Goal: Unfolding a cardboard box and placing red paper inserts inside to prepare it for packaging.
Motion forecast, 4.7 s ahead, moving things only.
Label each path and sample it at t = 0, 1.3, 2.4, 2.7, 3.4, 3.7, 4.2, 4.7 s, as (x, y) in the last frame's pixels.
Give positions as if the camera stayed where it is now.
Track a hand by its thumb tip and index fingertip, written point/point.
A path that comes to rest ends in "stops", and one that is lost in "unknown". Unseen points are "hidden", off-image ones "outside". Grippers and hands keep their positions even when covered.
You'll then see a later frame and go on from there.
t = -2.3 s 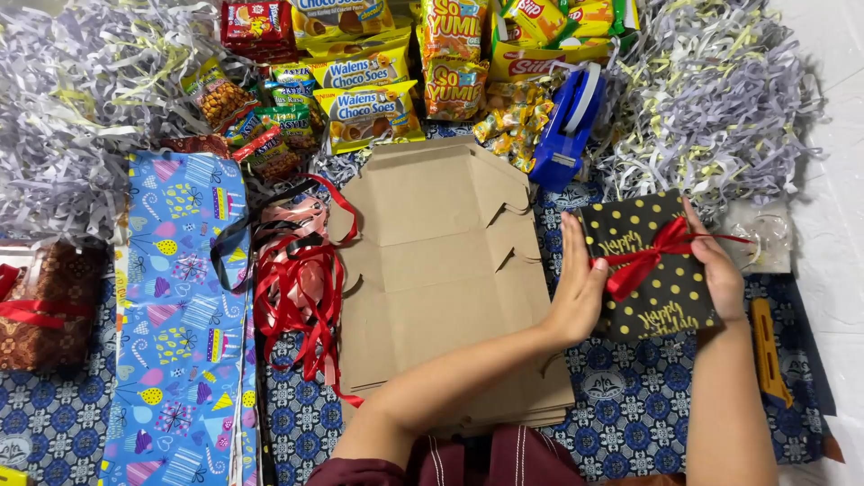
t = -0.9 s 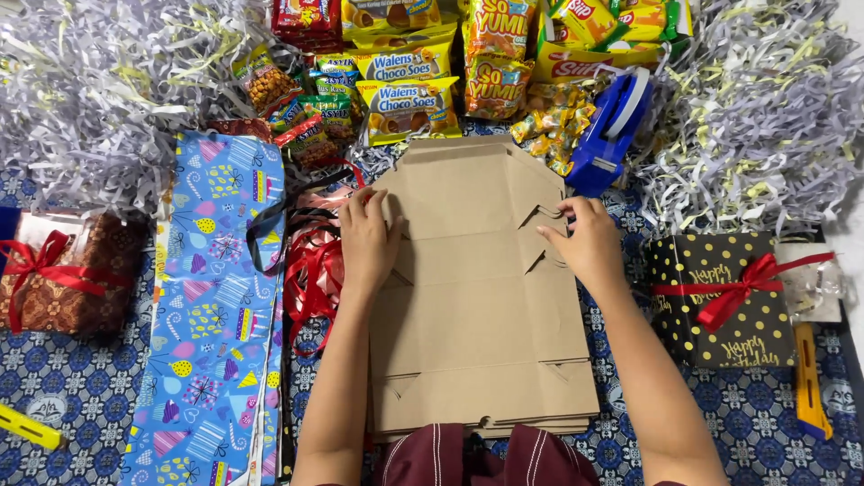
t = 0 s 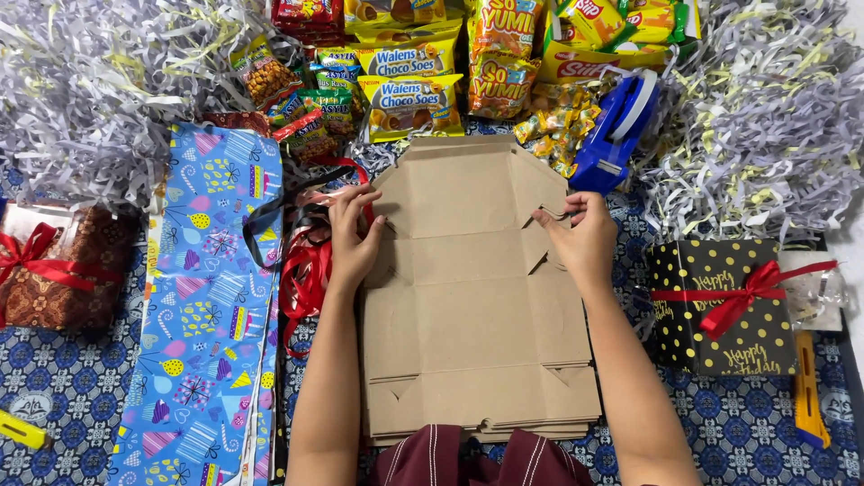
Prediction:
flat cardboard box blank with red printed side: (473, 278) (477, 222) (465, 179) (465, 179) (466, 184) (472, 167) (460, 163) (465, 160)
left hand: (384, 219)/(381, 194) (329, 233)/(387, 195) (363, 198)/(381, 157) (359, 193)/(379, 159) (390, 182)/(374, 158) (386, 190)/(380, 150) (437, 218)/(440, 177) (507, 276)/(503, 241)
right hand: (535, 212)/(573, 204) (595, 113)/(610, 113) (551, 244)/(577, 213) (554, 223)/(571, 209) (556, 212)/(563, 199) (570, 198)/(578, 187) (552, 193)/(563, 180) (550, 227)/(574, 184)

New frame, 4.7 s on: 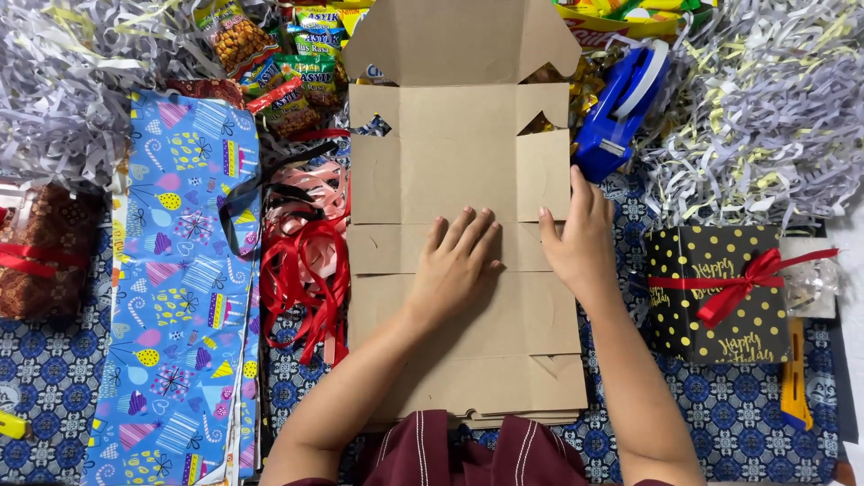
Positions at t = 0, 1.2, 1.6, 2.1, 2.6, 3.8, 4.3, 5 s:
left hand: (501, 264)/(498, 226) (481, 246)/(487, 231) (485, 248)/(491, 244) (502, 263)/(502, 248) (491, 262)/(504, 250) (497, 261)/(501, 247) (495, 265)/(503, 246) (491, 256)/(497, 250)
right hand: (548, 212)/(576, 167) (498, 246)/(496, 229) (522, 234)/(521, 230) (513, 237)/(521, 231) (509, 238)/(516, 238) (513, 265)/(516, 235) (516, 247)/(516, 230) (511, 245)/(519, 234)

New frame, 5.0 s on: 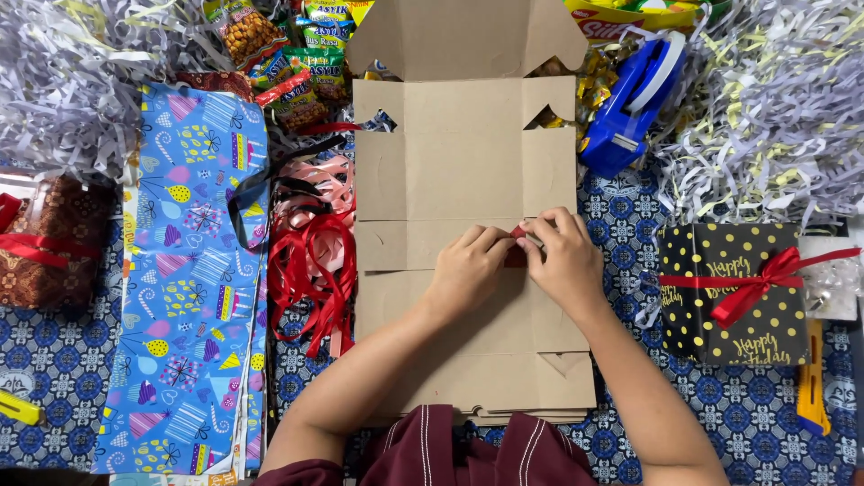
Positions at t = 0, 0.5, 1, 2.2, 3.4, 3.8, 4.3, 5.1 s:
left hand: (500, 252)/(506, 247) (503, 252)/(494, 247) (502, 253)/(494, 250) (501, 252)/(510, 245) (501, 252)/(511, 242) (502, 252)/(511, 238) (481, 253)/(490, 217) (390, 252)/(361, 228)
right hand: (521, 242)/(529, 231) (522, 244)/(534, 227) (521, 259)/(532, 222) (528, 231)/(535, 221) (526, 248)/(530, 225) (522, 258)/(530, 226) (498, 260)/(497, 239) (490, 256)/(491, 239)

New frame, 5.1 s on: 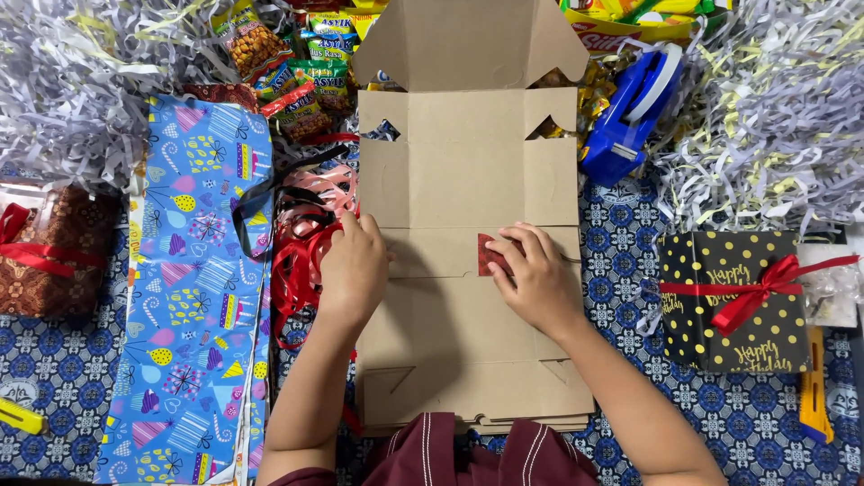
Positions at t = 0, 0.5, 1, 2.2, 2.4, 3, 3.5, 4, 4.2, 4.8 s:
left hand: (392, 260)/(363, 236) (387, 269)/(361, 240) (392, 269)/(364, 239) (422, 254)/(418, 244) (419, 243)/(417, 239) (417, 250)/(413, 235) (419, 263)/(415, 237) (422, 273)/(415, 243) (420, 282)/(413, 244) (414, 231)/(410, 227)
right hand: (492, 264)/(493, 247) (492, 264)/(493, 246) (492, 263)/(492, 246) (457, 277)/(442, 269) stops

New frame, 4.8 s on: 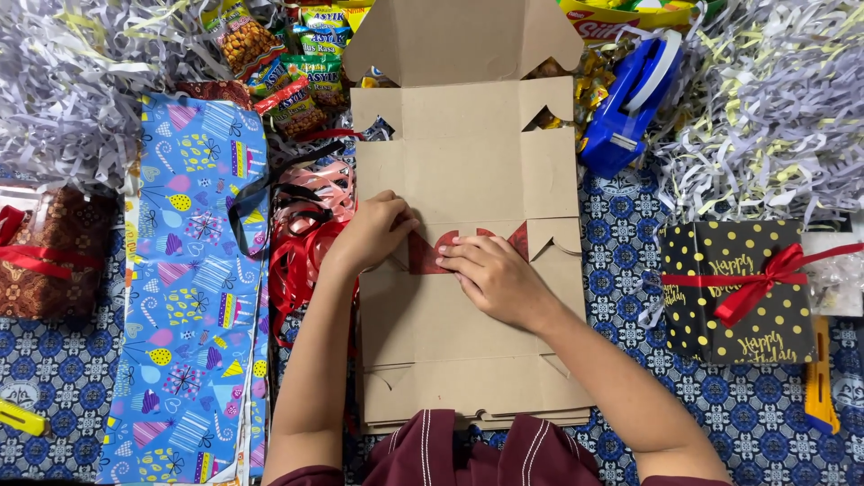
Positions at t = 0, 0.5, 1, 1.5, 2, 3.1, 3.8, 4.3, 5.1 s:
left hand: (412, 227)/(408, 223) (409, 232)/(409, 215) (415, 245)/(409, 218) (416, 261)/(408, 224) (418, 276)/(411, 225) (435, 275)/(443, 250) (424, 191)/(415, 201) (467, 223)/(459, 206) (469, 229)/(469, 211)
right hand: (456, 274)/(444, 266) (455, 275)/(443, 267) (456, 275)/(444, 267) (456, 274)/(444, 268) (456, 273)/(444, 267) (519, 263)/(511, 243) (513, 191)/(522, 177) (513, 189)/(515, 180) (479, 226)/(485, 195)

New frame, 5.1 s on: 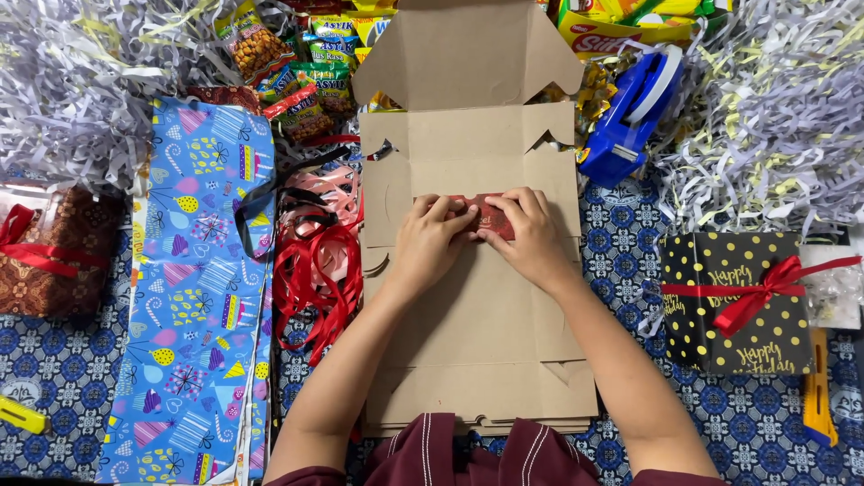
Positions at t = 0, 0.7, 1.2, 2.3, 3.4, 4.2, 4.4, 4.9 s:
left hand: (472, 234)/(473, 217) (452, 239)/(465, 213) (451, 241)/(459, 209) (473, 241)/(467, 213) (475, 240)/(465, 215) (470, 236)/(466, 213) (469, 239)/(467, 214) (453, 243)/(456, 213)
right hand: (482, 231)/(489, 201) (480, 231)/(489, 203) (480, 232)/(489, 203) (492, 237)/(494, 212) (510, 232)/(501, 206) (488, 229)/(497, 222) stops

